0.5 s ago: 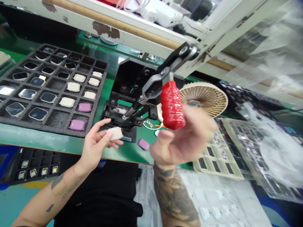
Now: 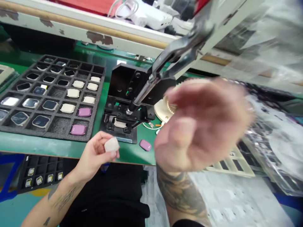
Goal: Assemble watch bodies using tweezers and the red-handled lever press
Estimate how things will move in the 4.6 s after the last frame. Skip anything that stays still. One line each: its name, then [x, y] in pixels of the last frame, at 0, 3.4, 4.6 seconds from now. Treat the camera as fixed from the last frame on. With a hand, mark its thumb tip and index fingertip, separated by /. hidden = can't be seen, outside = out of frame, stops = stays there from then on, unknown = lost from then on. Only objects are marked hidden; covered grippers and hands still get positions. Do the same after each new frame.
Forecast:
black tweezers: hidden [191, 165] [142, 150]
cream watch body: [112, 145] [62, 125] [62, 125]
cream watch body: [41, 121] [76, 134] [115, 138]
left hand: [119, 153]/[112, 141] [89, 134]/[91, 124] [120, 142]/[119, 133]
right hand: [167, 127]/[157, 103] [172, 153]/[169, 147] [128, 145]/[128, 142]

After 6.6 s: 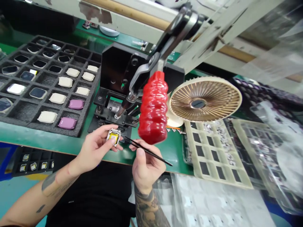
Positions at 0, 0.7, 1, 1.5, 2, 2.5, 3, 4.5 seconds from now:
black tweezers: [146, 150] [192, 134] [168, 150] [168, 147] stops
cream watch body: [114, 136] [113, 140] [112, 143] [111, 141] [115, 140] [121, 149] [121, 149] [109, 142]
tiny metal watch part: hidden hidden hidden hidden hidden [130, 148] [138, 144] hidden
left hand: [118, 139]/[118, 127] [116, 143]/[115, 131] [116, 147]/[116, 137] [114, 145]/[112, 133] [117, 143]/[115, 138] [122, 152]/[124, 153] [123, 151]/[124, 151] [111, 145]/[112, 143]
right hand: [135, 147]/[137, 143] [181, 127]/[183, 118] [156, 153]/[164, 144] [210, 129]/[212, 131] [235, 131]/[233, 128] [135, 147]/[133, 146] [136, 144]/[135, 142] [122, 136]/[118, 129]

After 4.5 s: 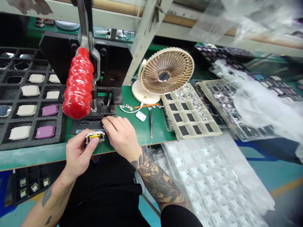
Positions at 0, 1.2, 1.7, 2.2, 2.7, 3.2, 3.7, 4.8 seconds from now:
cream watch body: [96, 137] hidden hidden [107, 140] [86, 128] [89, 128] [93, 132] [80, 145]
cream watch back cover: hidden hidden [210, 152] [228, 155] [83, 143] [89, 127] [92, 131] [80, 145]
right hand: [107, 128]/[102, 122] [171, 142]/[168, 145] [203, 152]/[208, 152] [225, 154]/[218, 149] [100, 145]/[90, 140] [102, 133]/[95, 127] [106, 133]/[102, 127] [110, 110]/[100, 79]

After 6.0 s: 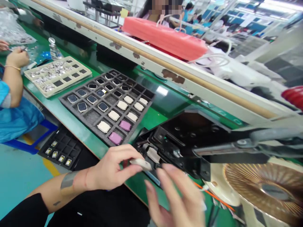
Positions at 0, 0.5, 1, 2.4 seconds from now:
red-handled press lever: [294, 99] [272, 145] [253, 187] [254, 189]
black tweezers: [213, 216] [213, 216] hidden [201, 225]
cream watch body: [141, 165] [93, 115] hidden [90, 117]
cream watch body: [103, 107] [103, 107] hidden [124, 142]
cream watch back cover: [141, 163] [93, 115] hidden [90, 117]
left hand: [140, 166]/[144, 164] [96, 120]/[101, 115] [121, 112]/[126, 107] [121, 140]/[125, 132]

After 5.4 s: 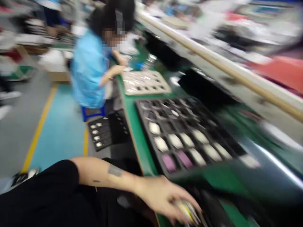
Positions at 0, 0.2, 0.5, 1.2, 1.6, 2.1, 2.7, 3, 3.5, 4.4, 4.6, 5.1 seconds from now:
cream watch body: [188, 212] [184, 201] [187, 205] [187, 209] [189, 210] [198, 210] [193, 215] [190, 214] [187, 210] [180, 205] [180, 209] [194, 226]
left hand: [192, 218]/[195, 203] [194, 219]/[200, 207] [193, 218]/[197, 208] [190, 218]/[197, 209] [191, 222]/[201, 213] [208, 216]/[202, 208] [202, 223]/[198, 217] [197, 221]/[191, 213] [195, 220]/[188, 207] [189, 219]/[183, 205] [185, 220]/[182, 208] outside

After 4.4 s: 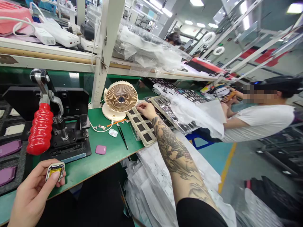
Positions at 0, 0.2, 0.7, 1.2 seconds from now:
cream watch body: [55, 172] [60, 172] [68, 165] [73, 165]
tiny metal watch part: hidden hidden [86, 156] [77, 163]
left hand: [62, 169]/[61, 163] [64, 171]/[63, 165] [70, 165]/[75, 161] [72, 167]/[77, 160]
right hand: [136, 105]/[138, 106] [140, 99]/[141, 102] [90, 153]/[87, 153] [81, 160]/[72, 162]

